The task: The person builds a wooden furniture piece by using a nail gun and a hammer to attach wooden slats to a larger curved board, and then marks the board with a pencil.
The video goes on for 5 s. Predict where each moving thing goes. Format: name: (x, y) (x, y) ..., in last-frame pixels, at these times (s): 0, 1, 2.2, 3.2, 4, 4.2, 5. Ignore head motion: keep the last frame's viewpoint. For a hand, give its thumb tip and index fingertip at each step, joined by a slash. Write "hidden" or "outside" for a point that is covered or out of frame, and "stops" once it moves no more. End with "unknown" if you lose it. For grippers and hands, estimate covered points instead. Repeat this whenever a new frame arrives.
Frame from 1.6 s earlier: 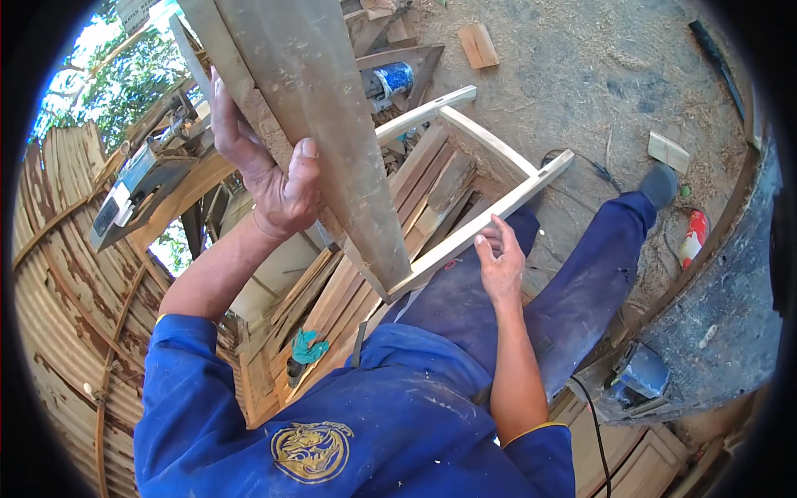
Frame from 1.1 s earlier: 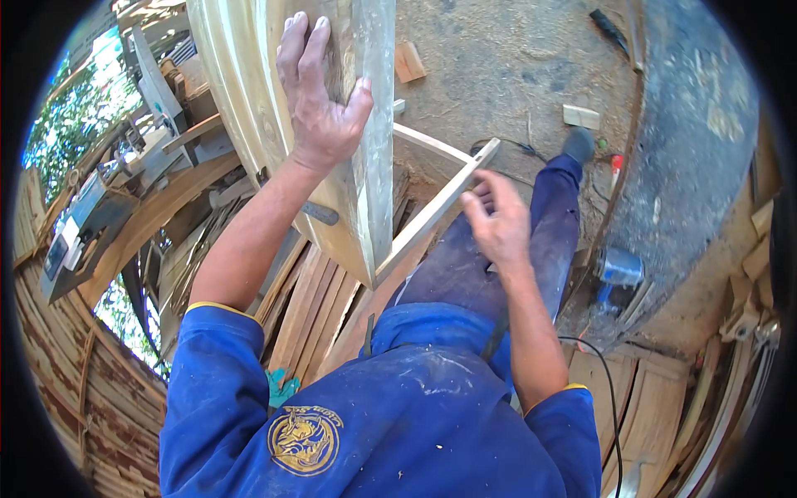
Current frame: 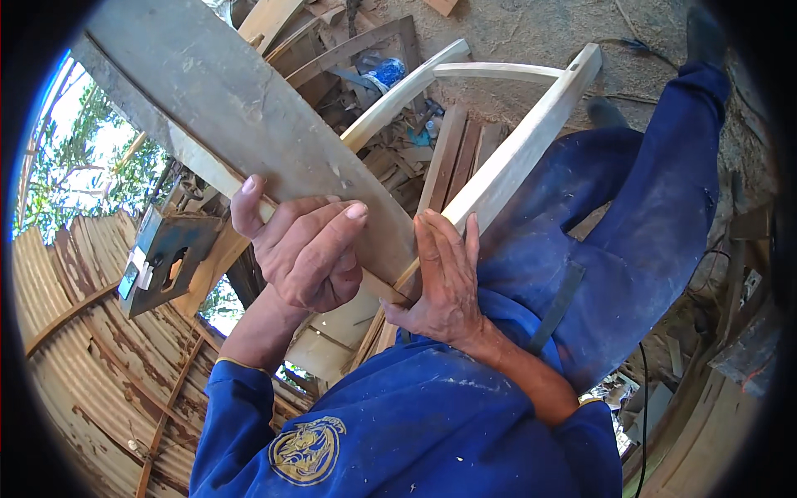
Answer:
claw hammer with dark handle: (261, 187) (260, 179) (404, 366) (660, 328) (467, 355) (380, 380) (385, 329)
left hand: (344, 239)/(359, 206) (398, 207)/(388, 214) (400, 215)/(391, 206) (352, 228)/(361, 208) (356, 228)/(368, 213) (373, 218)/(375, 211) (404, 212)/(392, 210)
right hand: (392, 301)/(424, 214) (272, 180)/(277, 170) (426, 373)/(410, 344) (645, 350)/(656, 333) (509, 357)/(495, 323) (418, 389)/(384, 365) (404, 351)/(372, 314)

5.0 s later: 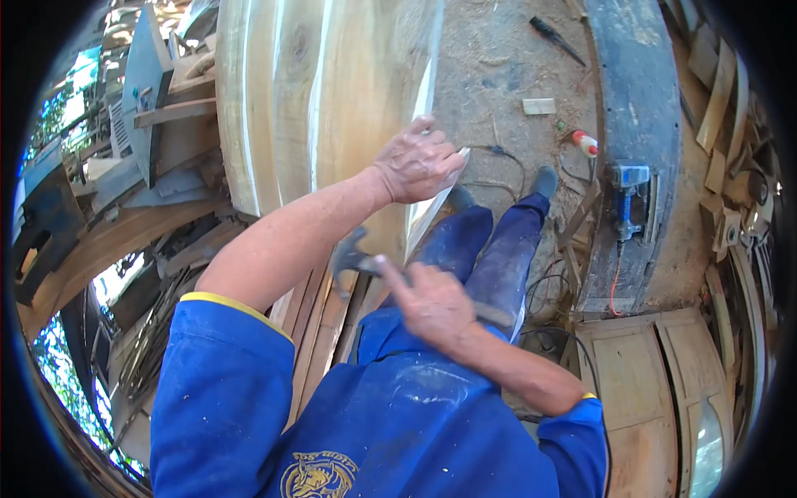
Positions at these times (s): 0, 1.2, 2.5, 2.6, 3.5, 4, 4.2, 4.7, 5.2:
claw hammer with dark handle: (392, 276) (321, 196) stops
blue and grey pneumatic nail gun: (631, 197) (640, 202) (411, 279) (412, 278) (406, 275) (407, 275) (407, 276) (407, 275) (430, 284)
left hand: (453, 170)/(446, 167) (449, 159)/(465, 139) (478, 176)/(450, 174) (479, 177)/(452, 174) (483, 177)/(456, 175) (484, 176)/(462, 174) (483, 175)/(461, 176) (482, 176)/(461, 175) (479, 164)/(469, 145)
right hand: (406, 298)/(385, 259) (630, 217)/(646, 215) (443, 313)/(435, 262) (445, 312)/(435, 260) (438, 310)/(432, 259) (440, 317)/(431, 259) (441, 319)/(431, 259) (439, 315)/(433, 262) (458, 326)/(453, 265)

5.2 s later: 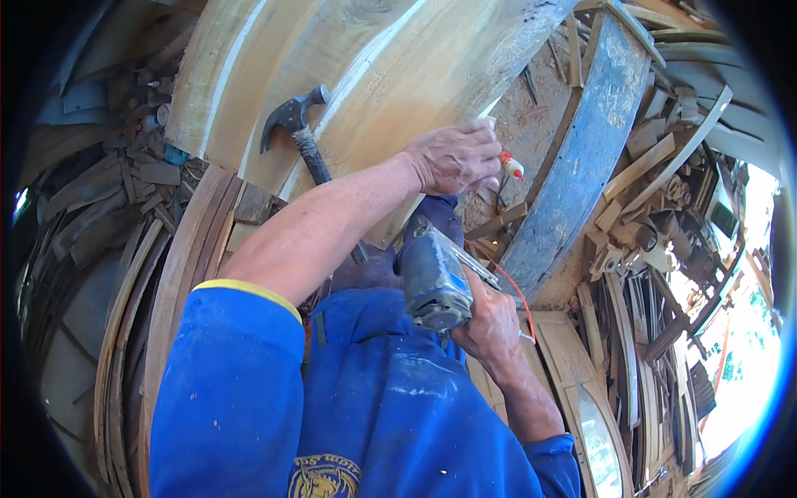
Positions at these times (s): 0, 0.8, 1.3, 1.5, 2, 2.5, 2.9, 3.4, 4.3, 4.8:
blue and grey pneumatic nail gun: (443, 278) (454, 229) (458, 229) (456, 227) (455, 226) (459, 232) (462, 227) (469, 230) (555, 109) (558, 113)
left hand: (496, 183)/(488, 162) (494, 116)/(496, 105) (501, 116)/(499, 107) (502, 116)/(497, 110) (504, 118)/(497, 112) (508, 117)/(498, 112) (506, 117)/(497, 112) (503, 115)/(514, 91) (459, 146)/(434, 97) (456, 146)/(438, 97)
right hand: (453, 315)/(461, 263) (469, 267)/(472, 213) (472, 273)/(477, 213) (471, 270)/(475, 212) (472, 274)/(478, 214) (471, 275)/(480, 213) (468, 266)/(477, 210) (486, 268)/(492, 211) (559, 136)/(554, 121) (565, 147)/(558, 135)

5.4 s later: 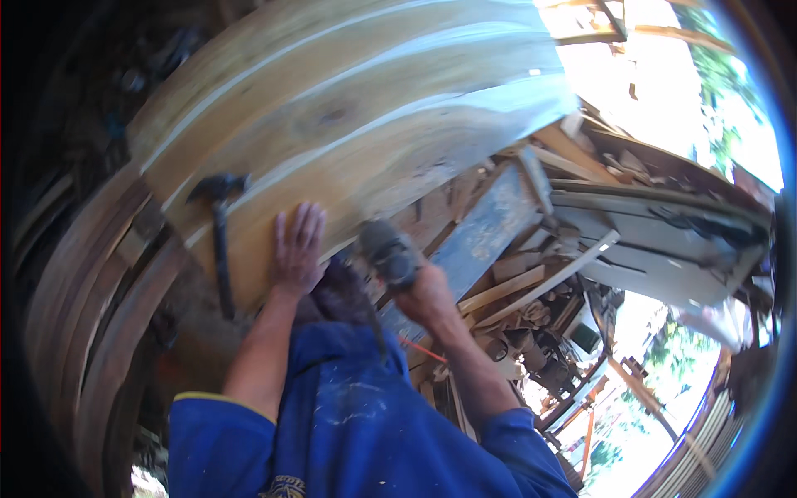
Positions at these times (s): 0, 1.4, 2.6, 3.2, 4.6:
blue and grey pneumatic nail gun: (387, 256) (469, 229) (452, 221) (513, 191) (515, 191)
left hand: (329, 260)/(324, 212) (400, 202)/(400, 162) (401, 216)/(400, 158) (393, 217)/(399, 160) (394, 213)/(401, 160)
right hand: (394, 277)/(400, 260) (459, 249)/(460, 235) (457, 242)/(462, 219) (512, 207)/(509, 196) (512, 210)/(510, 207)

